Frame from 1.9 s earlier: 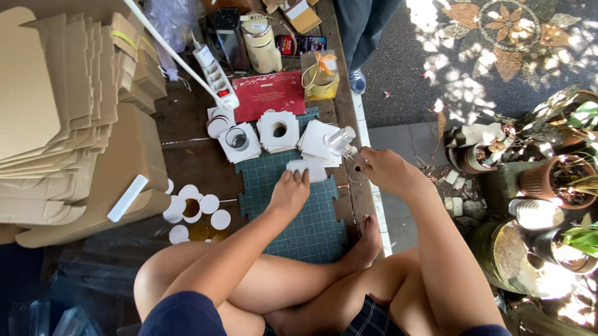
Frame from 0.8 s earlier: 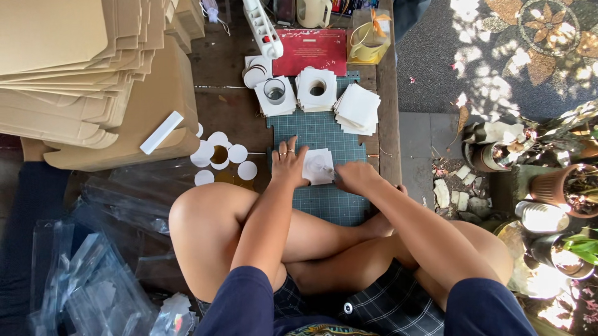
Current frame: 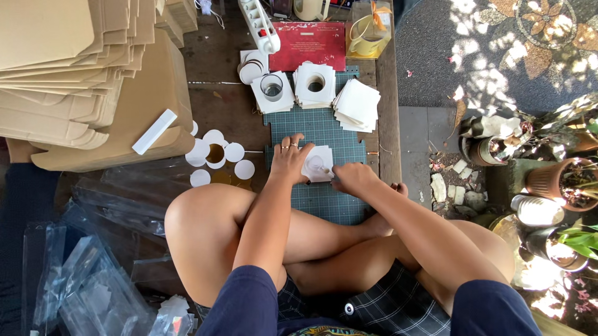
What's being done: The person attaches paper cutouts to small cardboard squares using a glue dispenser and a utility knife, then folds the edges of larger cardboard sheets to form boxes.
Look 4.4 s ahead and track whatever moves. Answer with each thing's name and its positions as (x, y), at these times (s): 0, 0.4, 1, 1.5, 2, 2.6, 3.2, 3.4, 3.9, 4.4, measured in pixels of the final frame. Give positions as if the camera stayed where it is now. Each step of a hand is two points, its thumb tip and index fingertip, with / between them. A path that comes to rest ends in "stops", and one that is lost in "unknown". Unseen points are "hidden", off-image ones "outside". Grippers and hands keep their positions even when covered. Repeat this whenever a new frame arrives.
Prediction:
clear plastic circle cutter: (317, 165) (319, 162) (318, 161) (318, 162) (319, 163) (319, 163) (319, 164) (318, 164) (319, 165) (327, 172)
left hand: (305, 181)/(310, 147) (305, 177)/(314, 145) (307, 176)/(315, 144) (303, 165)/(293, 130) (306, 163)/(277, 125) (309, 165)/(273, 125) (309, 163)/(273, 124) (308, 163)/(273, 124) (309, 164)/(272, 124) (321, 130)/(298, 118)

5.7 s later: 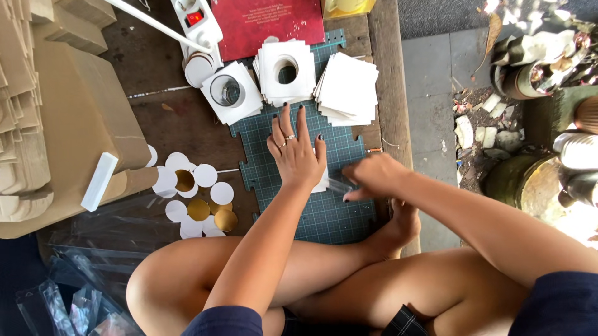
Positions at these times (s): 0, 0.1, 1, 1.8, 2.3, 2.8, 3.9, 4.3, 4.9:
clear plastic circle cutter: (336, 185) (336, 184) (339, 160) (343, 155) (348, 150) (337, 144) (293, 141) (277, 140) hidden
left hand: (318, 138)/(301, 110) (318, 138)/(303, 110) (324, 144)/(318, 136) (337, 159)/(334, 143) (339, 178)/(341, 171) (338, 183)/(339, 172) (324, 172)/(319, 173) (332, 171)/(326, 170) (336, 175)/(330, 173)
right hand: (343, 197)/(361, 183) (344, 196)/(364, 181) (352, 160)/(360, 157) (353, 153)/(366, 153) (348, 144)/(364, 142) (352, 137)/(354, 144) (281, 149)/(291, 144) (279, 148)/(301, 139) (303, 136)/(321, 127)

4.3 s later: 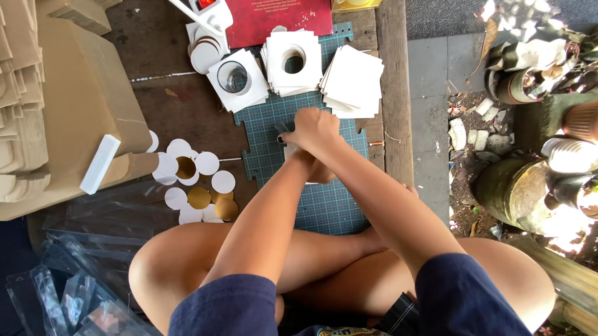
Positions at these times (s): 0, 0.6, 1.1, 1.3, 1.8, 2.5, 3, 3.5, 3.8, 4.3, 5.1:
clear plastic circle cutter: (282, 131) hidden hidden hidden (277, 138) hidden hidden (353, 162) (349, 158) (343, 151) (331, 139)
left hand: (335, 164)/(329, 163) (338, 169)/(332, 167) (336, 168)/(328, 169) (337, 166)/(328, 167) (340, 165)/(338, 160) (337, 159)/(355, 145) (336, 159)/(353, 145) (338, 159)/(358, 141) (341, 155)/(358, 136) (341, 165)/(351, 138) (345, 156)/(349, 123)
right hand: (284, 139)/(306, 131) (307, 128)/(326, 120) (286, 133)/(294, 128) (278, 139)/(286, 132) (312, 213)/(307, 202) (279, 184)/(278, 185) (291, 199)/(292, 196) (355, 173)/(360, 166) (365, 160)/(379, 156) (353, 149)/(354, 135) (335, 125)/(339, 129)

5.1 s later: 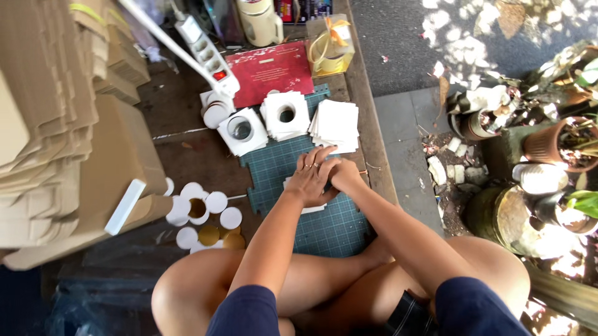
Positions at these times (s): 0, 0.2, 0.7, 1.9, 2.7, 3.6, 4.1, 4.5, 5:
clear plastic circle cutter: (323, 179) (321, 177) (312, 200) (332, 208) (310, 205) (308, 205) (317, 209) (326, 213) (320, 212)
white and gold notched card square: (305, 198) (305, 198) (297, 197) (298, 204) (304, 210) (306, 207) (307, 212) stops
left hand: (337, 191)/(337, 163) (322, 180)/(319, 153) (288, 199)/(280, 174) (289, 196)/(293, 181) (297, 193)/(312, 185) (302, 188)/(313, 178) (302, 167)/(284, 158) (297, 167)/(273, 159) (295, 167)/(273, 156)
right hand: (326, 168)/(330, 172) (319, 171)/(328, 176) (324, 171)/(328, 179) (342, 209)/(330, 209) (313, 213)/(318, 202) (310, 212)/(319, 205) (315, 213)/(318, 207) (334, 223)/(328, 202) (328, 229)/(320, 193)

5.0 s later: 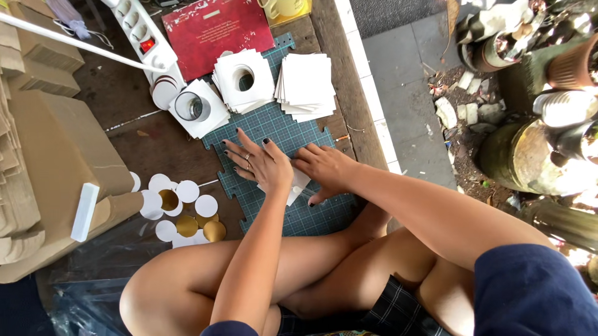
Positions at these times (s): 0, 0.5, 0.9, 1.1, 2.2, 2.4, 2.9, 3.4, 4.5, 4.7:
clear plastic circle cutter: (301, 188) (305, 192) (305, 191) (305, 192) (302, 192) (303, 192) (302, 191) (303, 191) (300, 180) (299, 175)
left hand: (263, 143)/(238, 132) (265, 141)/(244, 131) (262, 142)/(244, 131) (265, 141)/(246, 131) (267, 138)/(248, 128) (266, 138)/(249, 127) (263, 138)/(247, 128) (265, 139)/(248, 130) (272, 141)/(253, 124) (272, 141)/(253, 124)
right hand: (312, 205)/(299, 167) (304, 181)/(291, 166) (302, 178)/(293, 168) (301, 179)/(295, 169) (299, 176)/(294, 167) (298, 175)/(296, 169) (297, 172)/(298, 167) (298, 175)/(300, 168) (313, 188)/(300, 168) (311, 178)/(302, 166)

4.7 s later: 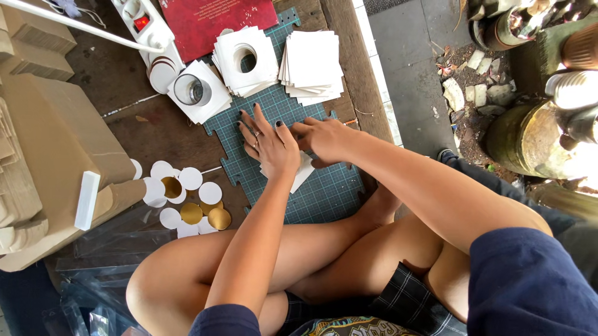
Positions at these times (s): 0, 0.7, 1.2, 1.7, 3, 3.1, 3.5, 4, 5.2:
clear plastic circle cutter: (304, 160) (296, 155) (285, 148) (287, 154) (273, 154) stops
white and gold notched card square: (298, 172) (298, 172) (298, 172) (290, 170) (252, 213) (250, 235) (265, 244) (297, 222) (333, 274)
left hand: (275, 125)/(255, 107) (267, 130)/(253, 112) (279, 179)/(254, 146) (280, 171)/(278, 145) (250, 190)/(237, 176) (254, 197)/(240, 180) (283, 215)/(240, 167) (273, 230)/(275, 238) (282, 264)/(284, 271)
right hand: (316, 163)/(307, 151) (310, 155)/(299, 148) (309, 144)/(301, 140) (314, 146)/(307, 140) (274, 238)/(260, 188) (273, 251)/(264, 203) (285, 252)/(285, 213) (303, 238)/(283, 223) (325, 284)/(312, 274)

